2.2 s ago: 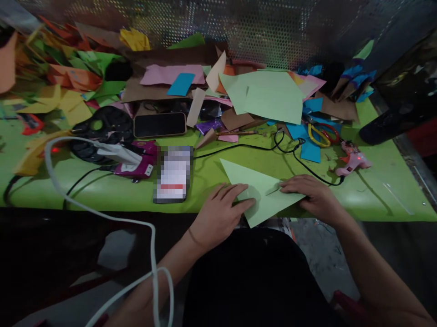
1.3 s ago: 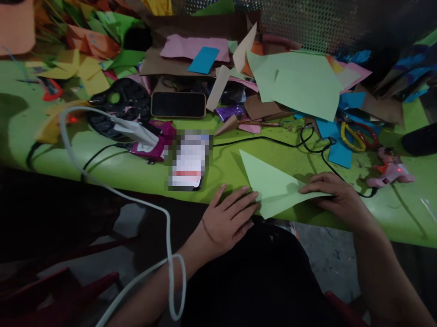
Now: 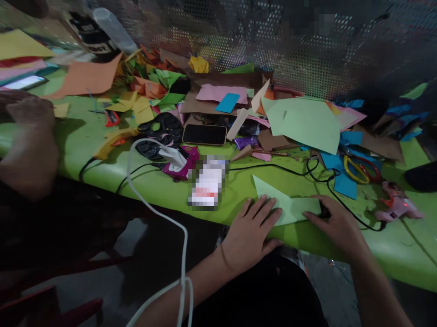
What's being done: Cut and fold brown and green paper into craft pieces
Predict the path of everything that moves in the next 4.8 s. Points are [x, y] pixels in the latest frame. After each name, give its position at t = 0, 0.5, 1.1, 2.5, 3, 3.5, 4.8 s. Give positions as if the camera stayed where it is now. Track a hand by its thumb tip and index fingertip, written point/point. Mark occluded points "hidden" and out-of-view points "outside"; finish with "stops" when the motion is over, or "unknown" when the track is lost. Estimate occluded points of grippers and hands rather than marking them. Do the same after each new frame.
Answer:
left hand: [280, 241]/[283, 212] [281, 225]/[276, 197] [283, 219]/[272, 197] [277, 208]/[274, 185] [284, 222]/[293, 197] [287, 254]/[290, 216] [266, 235]/[282, 219]
right hand: [305, 211]/[308, 201] [305, 211]/[305, 197] [307, 209]/[311, 183] [304, 217]/[275, 201] [299, 217]/[277, 200] [317, 209]/[307, 187] [300, 243]/[293, 218]

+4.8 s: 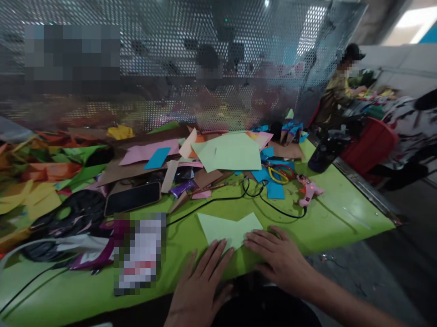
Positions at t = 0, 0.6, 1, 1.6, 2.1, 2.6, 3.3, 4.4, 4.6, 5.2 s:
folded light green paper: [231, 230] [226, 227] [226, 221] [231, 223] [233, 221] [233, 230] [233, 226] [230, 229] stops
blue utility knife: [280, 163] [280, 163] [283, 161] [287, 157] [303, 203] [296, 233] [297, 245] [298, 239] [296, 230] [298, 230]
left hand: [226, 278]/[234, 251] [240, 277]/[243, 245] [236, 245]/[238, 239] [237, 238]/[238, 215] [241, 234]/[239, 206] [227, 257]/[240, 255] [239, 239]/[235, 241] [254, 273]/[261, 242] [255, 272]/[259, 240] [255, 274]/[254, 238]
right hand: [256, 267]/[243, 245] [262, 208]/[252, 197] unknown

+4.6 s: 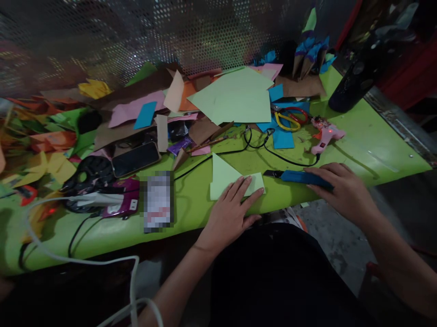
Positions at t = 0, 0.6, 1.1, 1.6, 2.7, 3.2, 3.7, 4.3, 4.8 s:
folded light green paper: [231, 182] [231, 180] [231, 182] [231, 181] [232, 181] [236, 192] [233, 187] [232, 183] [229, 184]
blue utility knife: [302, 178] [305, 178] [305, 178] [305, 178] [297, 176] [302, 175] [302, 188] [299, 196] [297, 197]
left hand: [258, 215]/[262, 189] [259, 217]/[257, 188] [239, 221]/[238, 196] [240, 220]/[243, 197] [239, 196]/[233, 174] [233, 212]/[244, 207] [240, 210]/[242, 205] [240, 196]/[238, 195] [239, 192]/[246, 187]
right hand: [312, 183]/[304, 170] [270, 208]/[261, 196] [269, 209]/[260, 196] [260, 214]/[251, 198] [308, 182]/[301, 166] [310, 184]/[308, 172] [311, 195]/[306, 185] [307, 199]/[299, 189] [309, 200]/[297, 190]

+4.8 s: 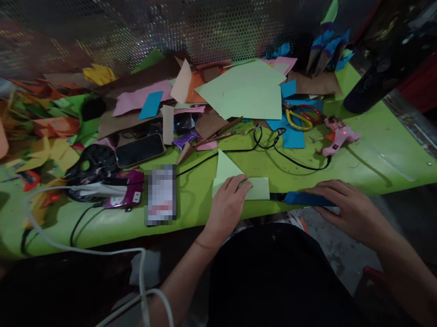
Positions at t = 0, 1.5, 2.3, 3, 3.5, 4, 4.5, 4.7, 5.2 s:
folded light green paper: [236, 182] hidden [238, 180] [240, 180] [240, 180] [242, 181] [244, 182] stops
blue utility knife: [306, 199] [297, 209] [297, 209] [288, 208] [289, 208] [284, 209] [280, 208] [280, 208] [267, 213]
right hand: [318, 203]/[306, 192] [311, 215]/[296, 203] [308, 213]/[294, 200] [299, 213]/[285, 200] [299, 212]/[286, 200] [292, 214]/[278, 202] [290, 214]/[276, 201] [288, 214]/[275, 202] [280, 217]/[265, 205]

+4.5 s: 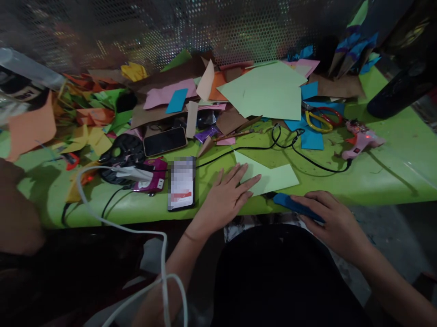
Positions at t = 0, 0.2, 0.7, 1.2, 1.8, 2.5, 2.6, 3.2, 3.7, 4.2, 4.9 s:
folded light green paper: [262, 177] [262, 177] [264, 178] [264, 177] [261, 177] [262, 177] [264, 177] [269, 181] [274, 173] [264, 153] [246, 145]
blue utility knife: [296, 206] [296, 206] [281, 210] [276, 215] [316, 106] [300, 104] stops
light green paper offcut strip: hidden hidden hidden hidden [280, 180] [281, 182] [284, 185] [389, 314] hidden hidden hidden
left hand: [251, 193]/[261, 176] [249, 193]/[260, 178] [249, 193]/[261, 177] [249, 193]/[259, 177] [252, 192]/[254, 177] [244, 175]/[253, 163] [245, 177]/[254, 163] [263, 184]/[267, 162] [273, 171]/[268, 168] [273, 129]/[270, 134] [244, 122]/[243, 127]
right hand: [306, 213]/[293, 198] [304, 213]/[291, 199] [295, 215]/[281, 202] [291, 220]/[273, 208] [319, 115]/[315, 97] [285, 184]/[274, 172] [292, 184]/[286, 180] [317, 195]/[306, 187] [303, 171]/[301, 151] [286, 149]/[289, 150] [316, 113]/[314, 113]

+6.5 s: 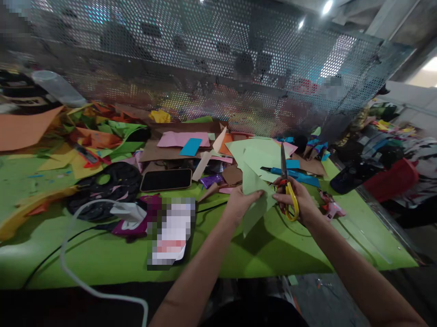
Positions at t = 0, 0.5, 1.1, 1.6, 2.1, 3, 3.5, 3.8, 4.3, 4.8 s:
yellow and red scissors: [288, 191] [303, 200] [298, 209] [297, 209] [298, 211] [295, 211] [292, 211] [289, 209] stops
right hand: [272, 196]/[276, 185] [293, 209]/[288, 195] [288, 214]/[284, 211] [287, 216]/[282, 212] [287, 217]/[284, 214] [284, 219]/[284, 216] [285, 218]/[284, 216] [282, 216]/[282, 215] stops

